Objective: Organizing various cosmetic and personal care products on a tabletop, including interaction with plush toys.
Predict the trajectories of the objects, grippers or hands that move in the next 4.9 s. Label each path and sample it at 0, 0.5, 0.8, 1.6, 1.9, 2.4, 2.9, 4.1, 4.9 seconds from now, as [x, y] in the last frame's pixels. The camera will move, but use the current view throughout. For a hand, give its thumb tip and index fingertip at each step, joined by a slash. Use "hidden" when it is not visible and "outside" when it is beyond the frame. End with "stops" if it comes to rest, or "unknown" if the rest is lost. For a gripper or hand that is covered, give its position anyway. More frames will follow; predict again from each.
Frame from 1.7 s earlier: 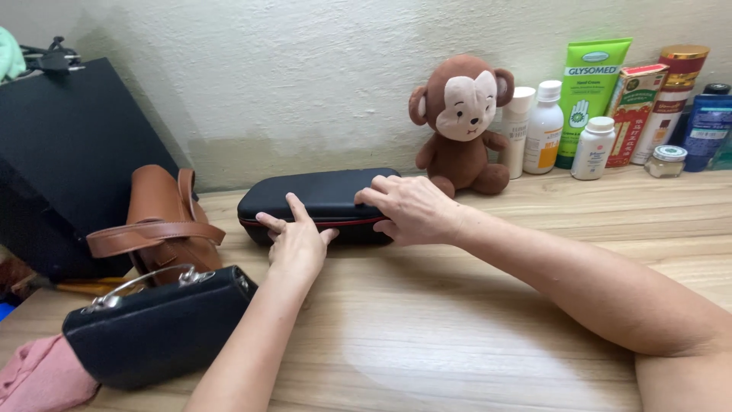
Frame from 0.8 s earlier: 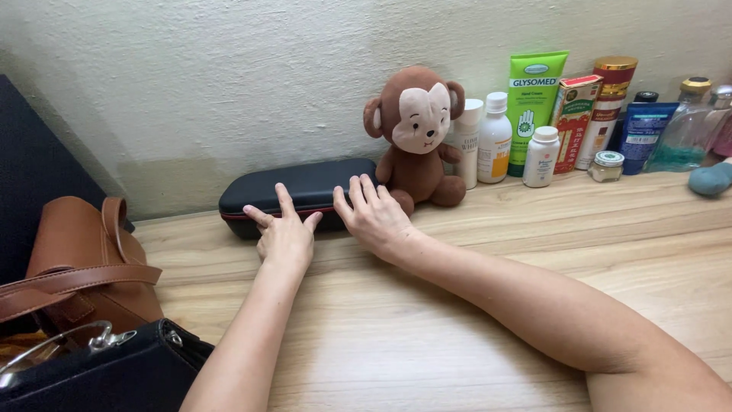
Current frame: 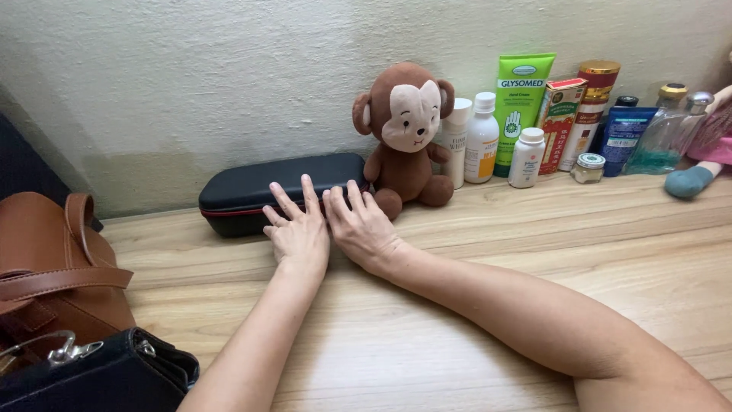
left hand: [315, 215]/[304, 177] [327, 218]/[303, 178] [327, 227]/[304, 175] [360, 204]/[360, 169] [396, 203]/[400, 172] [540, 207]/[538, 177] [503, 185]/[493, 170] [532, 194]/[534, 160] [536, 174]/[515, 152]
right hand: [336, 219]/[327, 190] [349, 219]/[336, 192] [350, 219]/[340, 194] [388, 213]/[385, 203] [422, 186]/[432, 176] [527, 161]/[530, 121] [532, 166]/[532, 123] [591, 79]/[591, 74] [600, 62]/[608, 33]

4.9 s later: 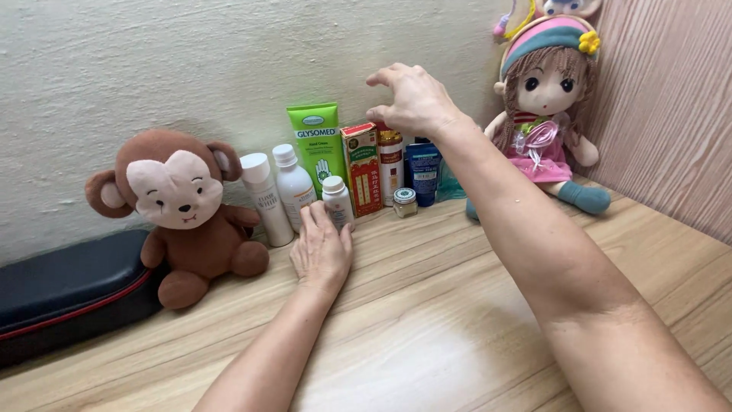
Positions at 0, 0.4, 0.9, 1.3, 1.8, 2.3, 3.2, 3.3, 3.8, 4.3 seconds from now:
red carton box: [363, 169] [363, 169] [362, 174] [363, 169] [371, 166] [284, 218] stops
white bottle with orange label: [295, 185] [295, 185] [295, 185] [295, 185] [295, 185] [295, 185] [280, 149] [292, 121] [364, 161] [357, 179]
left hand: [350, 226]/[323, 208] [346, 226]/[316, 204] [341, 224]/[312, 199] [340, 225]/[311, 195] [346, 211]/[318, 191] [301, 228]/[282, 224] [289, 242]/[261, 223] [290, 242]/[263, 221] [293, 241]/[263, 217] [292, 240]/[257, 214]
right hand: [370, 114]/[372, 85] [371, 149]/[358, 117] [364, 156]/[350, 130] [363, 144]/[352, 126] [368, 130]/[361, 110] [257, 139]/[267, 135] [273, 125]/[264, 99] [286, 87]/[280, 56] [361, 131]/[354, 107] [345, 156]/[346, 126]

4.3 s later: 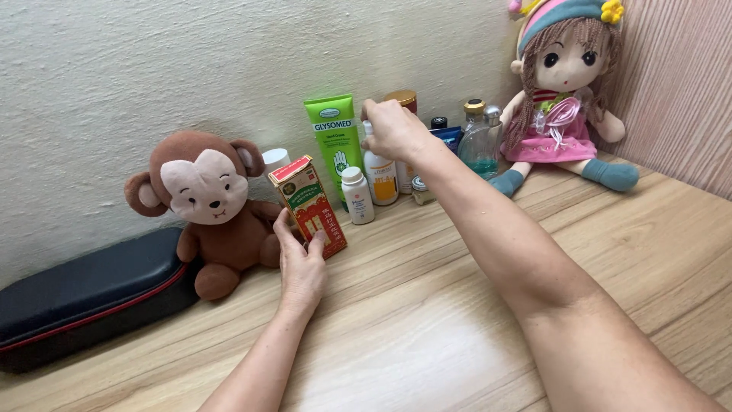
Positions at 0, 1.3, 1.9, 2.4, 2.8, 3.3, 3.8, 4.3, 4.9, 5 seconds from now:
red carton box: [308, 208] [289, 210] [294, 206] [296, 206] [282, 190] [287, 192] [296, 190] stops
tall cream bottle with white cap: [276, 160] [299, 173] [322, 188] stops
small white powder bottle: [357, 195] [357, 195] [357, 195] [357, 195] [357, 195] [357, 195] [357, 195] [360, 212] [377, 192] [377, 192]
left hand: [319, 229]/[286, 205] [305, 229]/[269, 216] [305, 231]/[272, 211] [301, 233]/[260, 207] [296, 243]/[268, 225] [305, 243]/[277, 225] [319, 245]/[302, 226] [352, 255]/[349, 232] [419, 233]/[410, 218] [424, 229]/[414, 213]
right hand: [366, 144]/[366, 115] [286, 169]/[286, 138] [310, 176]/[308, 140] [291, 177]/[289, 156] [271, 160]/[273, 143] [288, 158]/[258, 147] [297, 135]/[285, 122] [364, 216]/[351, 178] [426, 204]/[423, 185] [430, 198]/[431, 184]

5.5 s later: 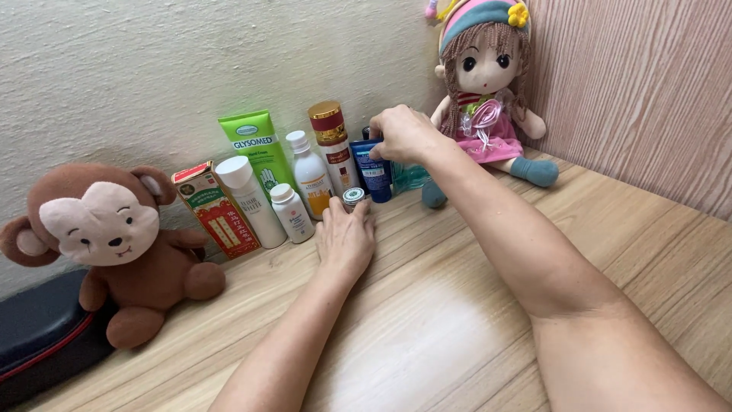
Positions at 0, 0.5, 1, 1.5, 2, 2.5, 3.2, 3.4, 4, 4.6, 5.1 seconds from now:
dark blue tube: [372, 171] [380, 174] [414, 50] [419, 43] [411, 88] [414, 106] [421, 108] [424, 109] [432, 110] stops
small glass jar: [355, 200] [355, 200] [355, 200] [355, 200] [355, 200] [355, 200] [355, 200] [355, 200] [360, 199] [387, 188] [375, 197]
left hand: [372, 221]/[367, 204] [378, 219]/[371, 203] [388, 220]/[383, 198] [411, 182]/[406, 157] [408, 178]/[405, 154] [402, 176]/[393, 156] [401, 189]/[389, 168] [398, 193]/[389, 175] [333, 158]/[329, 158] [345, 203]/[345, 202] [349, 202]/[343, 201]
right hand: [374, 157]/[376, 138] [375, 154]/[382, 146] [418, 11]/[421, 4] [431, 0]/outside [415, 60]/[420, 50] [418, 91]/[422, 84] [409, 141]/[396, 112] [409, 141]/[401, 113] [351, 204]/[362, 192] [383, 189]/[381, 175] [360, 190]/[359, 189]

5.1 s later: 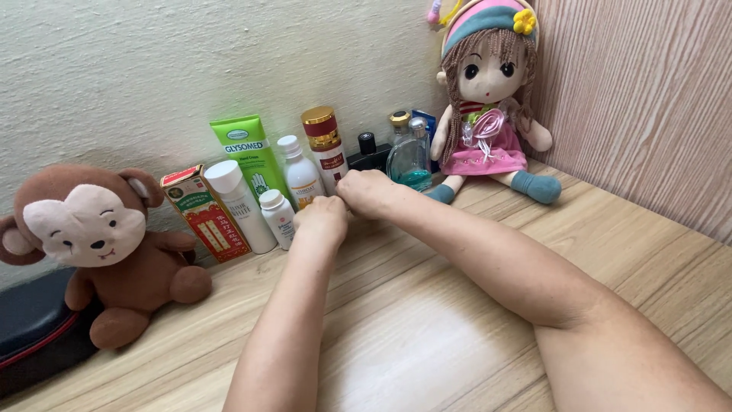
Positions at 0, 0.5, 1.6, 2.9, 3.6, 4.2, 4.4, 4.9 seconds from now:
small white powder bottle: [278, 219] [299, 235] [286, 215] stops
small glass jar: [364, 211] [350, 221] hidden hidden hidden hidden hidden [350, 208]
left hand: [341, 213]/[336, 212] [298, 224]/[292, 214] [344, 220]/[344, 218] [295, 237]/[294, 236] outside unknown
right hand: [353, 201]/[353, 200] [351, 226]/[345, 220] [365, 216]/[365, 209] [307, 224]/[305, 211] outside outside outside outside

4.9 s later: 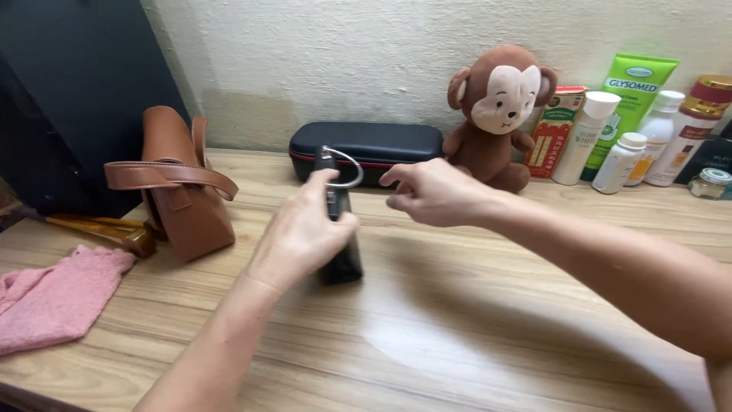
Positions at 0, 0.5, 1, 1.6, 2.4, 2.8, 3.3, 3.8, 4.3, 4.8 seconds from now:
black handbag with metal handle: [337, 223] [319, 217] [344, 171] [379, 107] [388, 99] [387, 100] [382, 98] [377, 102] stops
left hand: [357, 219]/[332, 172] [284, 185]/[288, 178] [280, 98]/[282, 124] [350, 119]/[325, 86] [358, 119]/[338, 92] [349, 111]/[331, 93] [347, 111]/[333, 101] [366, 120]/[321, 84] [489, 142]/[508, 121] [514, 181]/[524, 165]
right hand: [387, 200]/[384, 182] [373, 213]/[381, 166] [383, 175]/[385, 139] [403, 115]/[435, 78] [397, 159]/[404, 133] [398, 150]/[415, 117] [401, 148]/[418, 116] [405, 164]/[416, 125] [487, 204]/[490, 180] [507, 210]/[502, 199]

